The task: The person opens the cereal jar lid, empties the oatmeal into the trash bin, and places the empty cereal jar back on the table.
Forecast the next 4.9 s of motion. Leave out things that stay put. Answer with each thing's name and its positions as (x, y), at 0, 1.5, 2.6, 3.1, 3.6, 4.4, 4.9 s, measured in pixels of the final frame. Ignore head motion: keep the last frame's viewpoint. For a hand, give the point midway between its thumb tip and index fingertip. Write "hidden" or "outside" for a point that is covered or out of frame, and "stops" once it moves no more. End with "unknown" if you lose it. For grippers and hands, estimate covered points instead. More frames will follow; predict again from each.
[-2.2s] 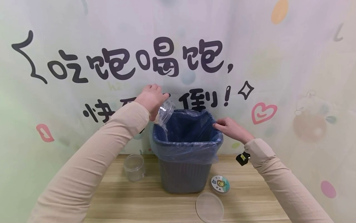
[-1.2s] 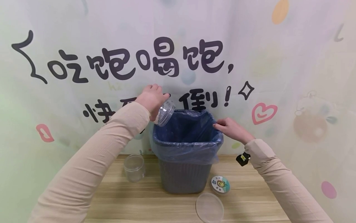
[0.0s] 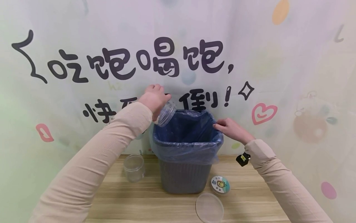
left hand: (161, 108) (161, 107) (163, 107) (163, 108) (164, 108) (167, 107) (175, 106)

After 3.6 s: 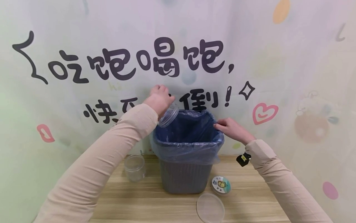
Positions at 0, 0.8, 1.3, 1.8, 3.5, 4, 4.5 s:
large clear plastic cereal jar: (164, 110) (164, 110) (166, 111) (169, 111) (174, 113) (166, 106) (153, 109)
left hand: (164, 108) (167, 108) (175, 106) (178, 108) (175, 107) (165, 105) (149, 109)

